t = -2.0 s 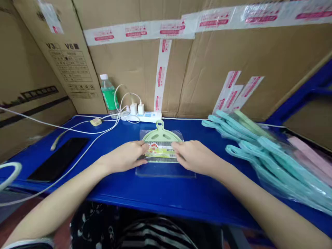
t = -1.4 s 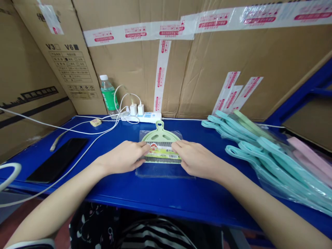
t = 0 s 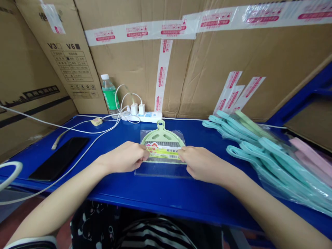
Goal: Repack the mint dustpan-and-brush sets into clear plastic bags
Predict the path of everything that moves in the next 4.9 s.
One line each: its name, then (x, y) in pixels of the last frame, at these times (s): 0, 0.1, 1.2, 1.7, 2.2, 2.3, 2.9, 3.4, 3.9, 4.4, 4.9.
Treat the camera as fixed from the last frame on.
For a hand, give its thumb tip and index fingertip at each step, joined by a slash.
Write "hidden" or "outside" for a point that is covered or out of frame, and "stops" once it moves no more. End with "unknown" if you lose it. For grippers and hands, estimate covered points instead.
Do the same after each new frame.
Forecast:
left hand: (137, 159)/(139, 166) (137, 159)/(139, 165) (139, 159)/(161, 161) (140, 160)/(159, 164) (131, 163)/(156, 163) (134, 164)/(156, 164) (155, 161)/(155, 164) (155, 154)/(153, 158) (155, 152)/(153, 153) (153, 149)/(153, 151) (149, 149)/(153, 151)
right hand: (190, 161)/(183, 163) (191, 162)/(184, 165) (195, 164)/(189, 169) (175, 160)/(185, 163) (180, 160)/(186, 161) (179, 161)/(185, 161) (179, 162)/(182, 163) (180, 167)/(181, 165) (181, 156)/(178, 159) (182, 152)/(182, 157) (190, 154)/(181, 153)

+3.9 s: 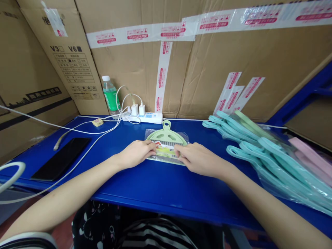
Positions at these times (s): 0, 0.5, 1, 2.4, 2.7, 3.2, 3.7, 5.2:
left hand: (155, 152)/(153, 154) (154, 150)/(153, 151) (150, 150)/(154, 151) (150, 152)/(159, 149) (150, 152)/(157, 151) (139, 146)/(149, 150) (137, 145)/(144, 149) (140, 148)/(141, 151)
right hand: (181, 156)/(178, 159) (182, 152)/(183, 157) (190, 154)/(181, 153) (181, 157)/(160, 150) (179, 157)/(163, 150) (191, 156)/(184, 158) (195, 152)/(185, 154) (185, 151)/(186, 155)

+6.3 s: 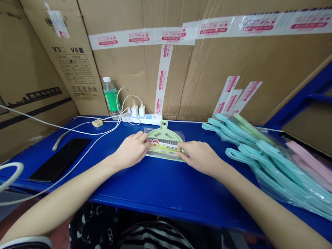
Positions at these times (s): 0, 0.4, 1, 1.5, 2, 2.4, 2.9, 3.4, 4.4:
light green dustpan-and-brush set in clear bag: (164, 144) (164, 143) (164, 145) (164, 144) (164, 144) (163, 144) (159, 144) (150, 146) (137, 137)
left hand: (146, 148)/(146, 149) (157, 160)/(161, 153) (146, 146)/(143, 149) (143, 146)/(142, 148) (143, 146)/(142, 149) (142, 147)/(142, 148) (140, 145)/(137, 150) (140, 165)/(132, 162) (150, 152)/(157, 144)
right hand: (180, 151)/(180, 155) (169, 156)/(163, 155) (183, 154)/(181, 161) (180, 153)/(184, 155) (179, 154)/(184, 153) (179, 153)/(184, 154) (175, 148)/(179, 148) (170, 145)/(169, 146) (170, 146)/(163, 136)

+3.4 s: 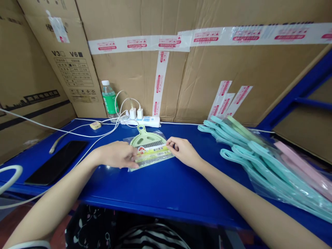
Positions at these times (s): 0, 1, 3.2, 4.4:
light green dustpan-and-brush set in clear bag: (148, 148) (135, 139) stops
stack of bagged mint and pink dustpan sets: (284, 175) (284, 175) (187, 168) (185, 168)
stack of bagged mint and green dustpan sets: (235, 133) (235, 133) (235, 133) (227, 132)
left hand: (138, 166)/(131, 164) (148, 154)/(155, 146) (146, 169)/(146, 157) (164, 125)/(170, 122)
right hand: (168, 146)/(166, 148) (167, 148)/(160, 138) (198, 171)/(187, 153) (236, 123)/(227, 126)

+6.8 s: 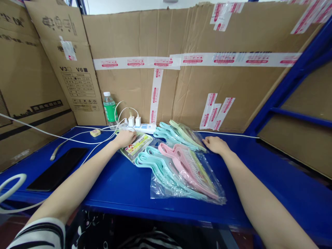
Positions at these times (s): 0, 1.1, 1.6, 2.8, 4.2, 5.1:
right hand: (198, 141)/(203, 144) (195, 138)/(196, 145) (194, 139)/(196, 145) (194, 143)/(197, 144) (198, 140)/(202, 145) (198, 138)/(204, 144)

